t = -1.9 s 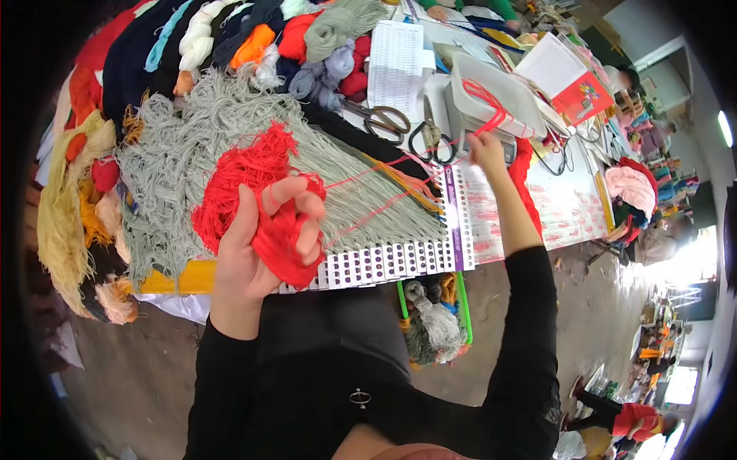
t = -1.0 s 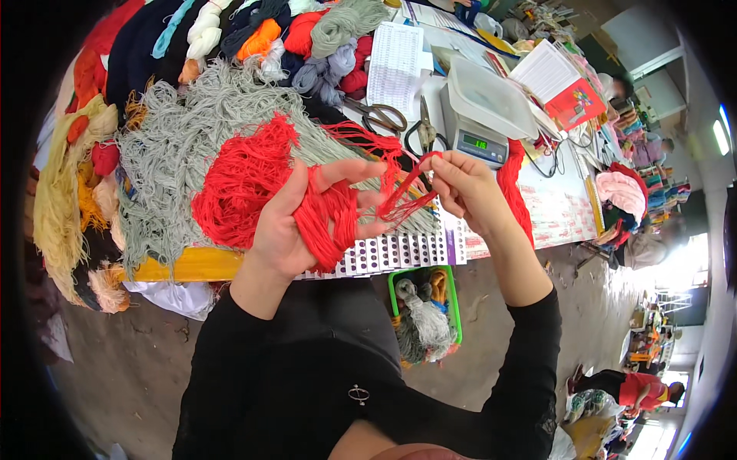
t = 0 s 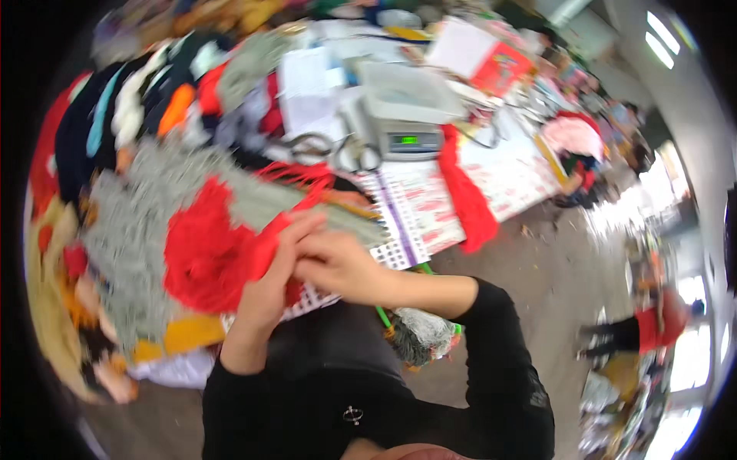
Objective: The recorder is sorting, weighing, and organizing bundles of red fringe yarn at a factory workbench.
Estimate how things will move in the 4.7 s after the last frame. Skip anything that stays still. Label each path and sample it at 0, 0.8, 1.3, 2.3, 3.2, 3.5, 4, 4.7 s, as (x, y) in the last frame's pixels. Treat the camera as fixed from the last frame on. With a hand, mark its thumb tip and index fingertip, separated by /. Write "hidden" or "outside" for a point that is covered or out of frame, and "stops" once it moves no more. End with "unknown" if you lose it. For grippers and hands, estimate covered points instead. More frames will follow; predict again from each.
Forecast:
large red fringe yarn bundle: (225, 251) (224, 239) (176, 222) (169, 251) (214, 256) (209, 267) (205, 268) (202, 261)
small bunch of red yarn strands: (302, 182) (350, 193) (397, 171) (462, 52) (398, 103) stops
left hand: (287, 237)/(318, 219) (217, 228)/(259, 212) (65, 229)/(66, 210) (128, 223)/(157, 195) (296, 242)/(328, 235) (264, 242)/(306, 233) (256, 230)/(297, 226) (251, 226)/(290, 224)
right hand: (296, 268)/(295, 259) (303, 249)/(302, 257) (458, 158)/(455, 161) outside (311, 266)/(307, 259) (310, 273)/(310, 267) (332, 248)/(328, 259) (330, 273)/(327, 276)

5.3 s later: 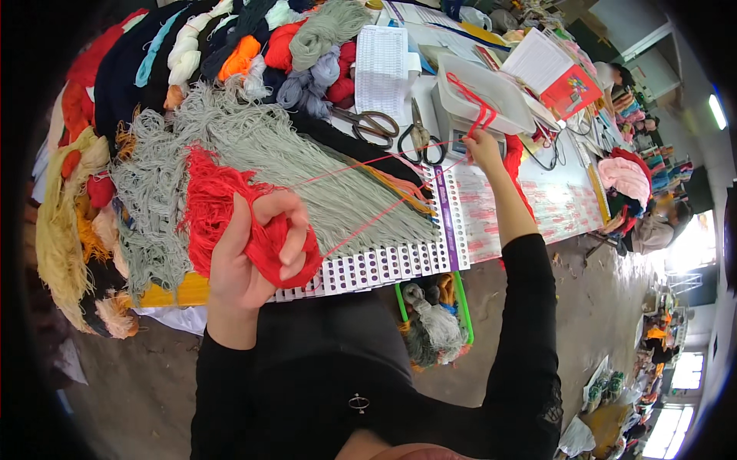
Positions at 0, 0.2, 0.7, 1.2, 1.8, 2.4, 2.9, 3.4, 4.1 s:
large red fringe yarn bundle: (236, 219) (226, 222) (243, 239) (241, 238) (246, 235) (267, 216) (225, 194) (169, 203) (218, 201)
small bunch of red yarn strands: (474, 103) (442, 155) (348, 205) (325, 194) (348, 197) (435, 182) (459, 173) (487, 205) (531, 80)
left hand: (228, 195)/(288, 197) (242, 190)/(297, 182) (296, 207)/(364, 199) (332, 217)/(388, 214) (293, 195)/(346, 189) (313, 186)/(357, 185) (126, 165)/(133, 149) (72, 166)/(81, 138) (167, 171)/(211, 153)
right hand: (460, 138)/(462, 137) (398, 241)/(399, 241) (376, 252)/(376, 265) (364, 256)/(361, 244) (379, 242)/(377, 246) (390, 235)/(380, 238) (501, 161)/(492, 170) (583, 196)/(581, 201) (632, 33)/(620, 28)

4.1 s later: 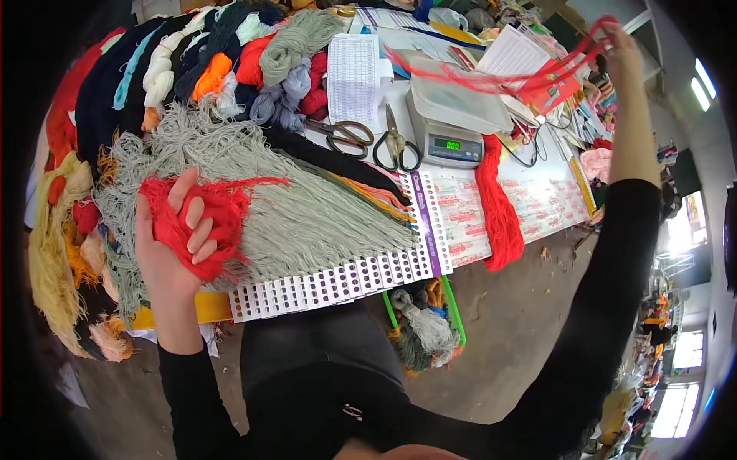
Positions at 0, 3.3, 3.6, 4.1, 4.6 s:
large red fringe yarn bundle: (201, 221) hidden (191, 206) (205, 225) (204, 228)
small bunch of red yarn strands: (512, 80) (452, 104) (441, 119) (346, 190) (322, 193)
right hand: (613, 26)/(601, 22) (458, 134)/(469, 126) (406, 174)/(407, 173) (384, 176)/(365, 183) (375, 246)/(361, 232)

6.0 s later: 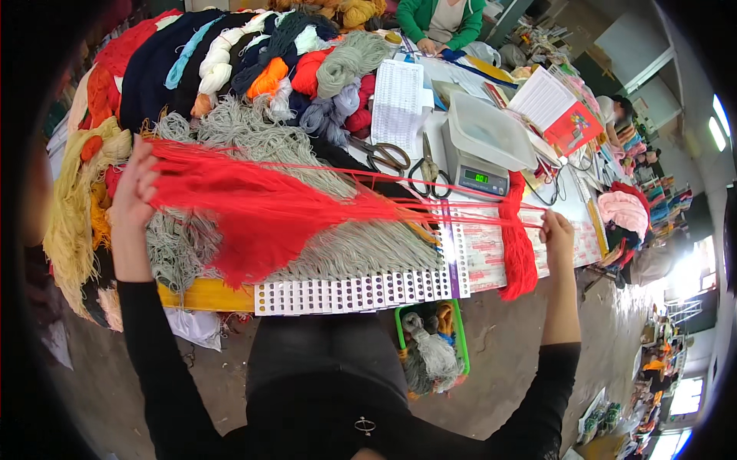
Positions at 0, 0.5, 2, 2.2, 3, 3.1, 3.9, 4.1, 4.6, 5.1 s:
large red fringe yarn bundle: (253, 207) (246, 213) (234, 207) (228, 218) (268, 214) (263, 213) (196, 200) (178, 204) (224, 218) (237, 231)
small bunch of red yarn strands: (443, 207) (448, 221) (481, 208) (460, 215) (459, 243) (462, 241) (502, 233) (516, 253) (541, 145) (518, 127)
left hand: (139, 139)/(146, 147) (139, 136)/(145, 153) (133, 96)/(146, 97) (136, 121)/(138, 112) (349, 225)/(338, 217) (345, 219)/(332, 213) (103, 115)/(107, 102) (103, 114)/(109, 109) (201, 122)/(231, 124) (185, 159)/(234, 168)
right hand: (550, 210)/(543, 218) (554, 220)/(548, 228) (615, 227)/(607, 224) (584, 212)/(576, 215) (548, 236)/(538, 243) (555, 235)/(545, 240) (601, 235)/(595, 233) (605, 243)/(600, 244) (644, 92)/(632, 91) (583, 62)/(577, 60)

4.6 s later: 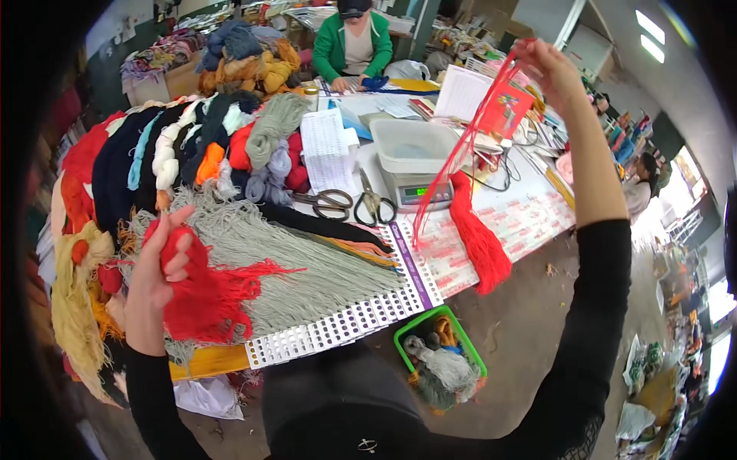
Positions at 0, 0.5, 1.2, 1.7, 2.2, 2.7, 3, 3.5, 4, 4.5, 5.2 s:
large red fringe yarn bundle: (201, 287) (210, 295) (246, 296) (243, 307) (237, 303) (236, 303) (233, 303) (225, 307) (224, 303) (231, 302) (230, 299)
small bunch of red yarn strands: (466, 138) (445, 129) (410, 154) stops
left hand: (164, 214)/(188, 209) (158, 246)/(195, 246) (321, 285)/(343, 283) (300, 285)/(337, 287) (282, 273)/(316, 271) (278, 269)/(316, 271) (242, 269)/(267, 301) (152, 312)/(160, 317) (167, 285)/(186, 274) (267, 268)/(305, 267) (262, 274)/(295, 280)
right hand: (546, 43)/(534, 47) (483, 43)/(478, 43) (336, 308)/(331, 306) (336, 308)/(331, 313) (350, 291)/(344, 301) (350, 291)/(345, 301) (369, 247)/(362, 258) (513, 10)/(508, 12) (447, 178)/(448, 175) (315, 292)/(310, 285) (342, 308)/(337, 302)

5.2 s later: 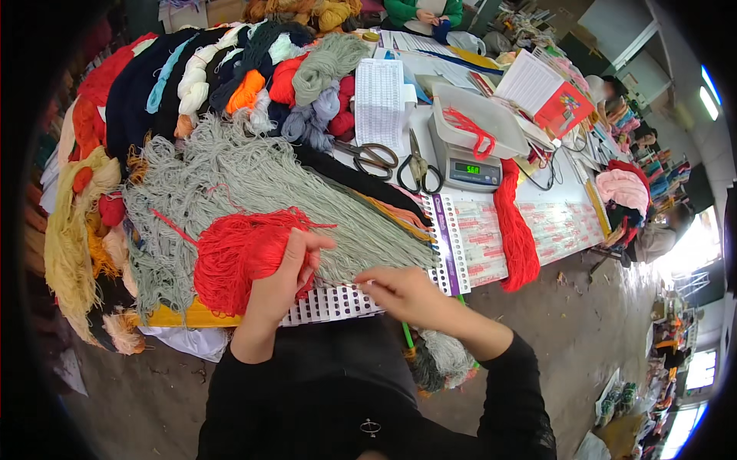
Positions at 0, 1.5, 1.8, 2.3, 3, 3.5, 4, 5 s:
large red fringe yarn bundle: (244, 255) (246, 269) (244, 271) (246, 269) (212, 220) (212, 233) (231, 247) (245, 255)
small bunch of red yarn strands: (471, 130) (360, 210) (354, 201) (353, 212) (438, 204) (483, 185) (524, 120) (474, 134)
left hand: (288, 231)/(325, 243) (285, 232)/(344, 233) (315, 242)/(368, 243) (296, 234)/(347, 235) (88, 192)/(94, 191) (131, 161)/(159, 131) (189, 191)/(219, 185) (316, 256)/(356, 254)
right hand: (369, 281)/(364, 273) (365, 305)/(370, 303) (360, 280)/(353, 268) (367, 269)/(362, 272) (558, 200)/(554, 208) (594, 108)/(585, 110) (586, 54)/(579, 50) (350, 294)/(352, 289)

